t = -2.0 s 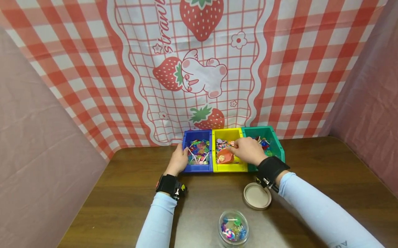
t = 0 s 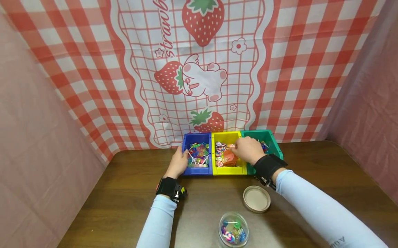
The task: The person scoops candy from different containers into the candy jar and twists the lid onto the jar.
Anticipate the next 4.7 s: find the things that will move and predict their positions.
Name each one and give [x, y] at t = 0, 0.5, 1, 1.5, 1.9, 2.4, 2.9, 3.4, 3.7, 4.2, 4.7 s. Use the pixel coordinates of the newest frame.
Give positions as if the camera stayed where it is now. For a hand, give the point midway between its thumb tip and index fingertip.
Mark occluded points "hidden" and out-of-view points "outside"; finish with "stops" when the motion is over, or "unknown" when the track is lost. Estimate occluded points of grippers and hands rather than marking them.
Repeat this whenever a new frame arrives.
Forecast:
pink plastic scoop: [229, 158] [224, 156] [224, 152] [225, 150] [227, 149] [227, 150] [230, 160] [240, 194] [242, 209] [244, 213] [242, 170]
yellow swirl lollipop: hidden hidden hidden hidden hidden hidden [224, 162] [233, 200] [236, 214] [233, 227] [233, 228]
right hand: [237, 151] [231, 152] [236, 150] [240, 148] [243, 148] [242, 149] [248, 159] [256, 187] [255, 200] [256, 204] [255, 165]

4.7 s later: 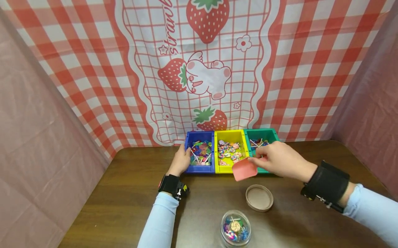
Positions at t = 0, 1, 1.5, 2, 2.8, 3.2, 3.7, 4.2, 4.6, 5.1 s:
pink plastic scoop: [245, 169] [240, 159] [238, 157] [236, 153] [231, 148] [229, 147] [228, 151] [231, 152] [229, 146] [232, 147]
right hand: [259, 164] [240, 145] [239, 150] [243, 140] [239, 142] [236, 143] [235, 146] [241, 148] [238, 143] [240, 143]

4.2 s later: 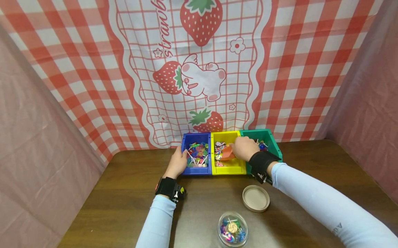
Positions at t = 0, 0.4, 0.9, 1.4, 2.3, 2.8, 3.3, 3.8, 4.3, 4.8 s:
pink plastic scoop: [227, 153] [225, 147] [229, 148] [226, 149] [227, 149] [228, 149] [232, 164] [238, 202] [242, 210] [240, 213]
rainbow swirl lollipops: hidden hidden hidden hidden hidden hidden [224, 169] [232, 211] [238, 218] [237, 219]
right hand: [237, 149] [234, 144] [236, 144] [234, 145] [241, 146] [244, 146] [247, 159] [252, 189] [253, 197] [251, 201]

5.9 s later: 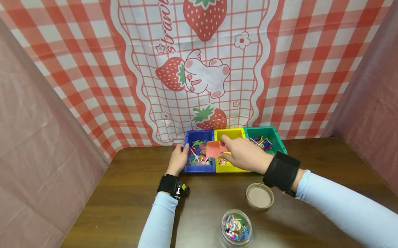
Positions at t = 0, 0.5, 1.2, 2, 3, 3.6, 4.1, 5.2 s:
pink plastic scoop: [215, 149] [208, 147] [204, 159] [204, 160] [203, 158] [204, 157] [204, 156] [204, 150]
right hand: [224, 152] [216, 141] [208, 147] [208, 153] [210, 153] [208, 151] [208, 146] [212, 146]

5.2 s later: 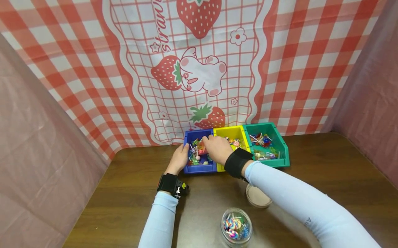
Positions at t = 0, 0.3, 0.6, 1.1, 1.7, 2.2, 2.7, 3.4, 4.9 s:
pink plastic scoop: [202, 149] [202, 150] [202, 152] [201, 148] [200, 145] [197, 147] [199, 144] [201, 140] [221, 166]
right hand: [210, 145] [208, 145] [208, 146] [211, 146] [210, 145] [207, 145] [210, 141] [215, 140] [240, 166]

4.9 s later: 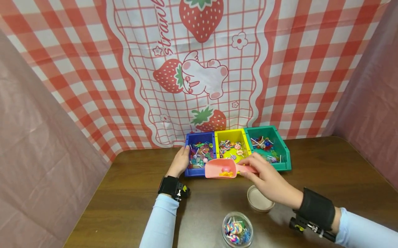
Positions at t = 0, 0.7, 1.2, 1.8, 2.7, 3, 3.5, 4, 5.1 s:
pink plastic scoop: [222, 169] [241, 210] [246, 218] [245, 218] [247, 221] [241, 195] [210, 153] [204, 158] [197, 156]
pink and orange candies: [226, 172] [247, 211] [252, 217] [251, 217] [233, 233] stops
right hand: [241, 169] [260, 205] [262, 210] [260, 211] [260, 214] [256, 190] [220, 153] [209, 153] [206, 154]

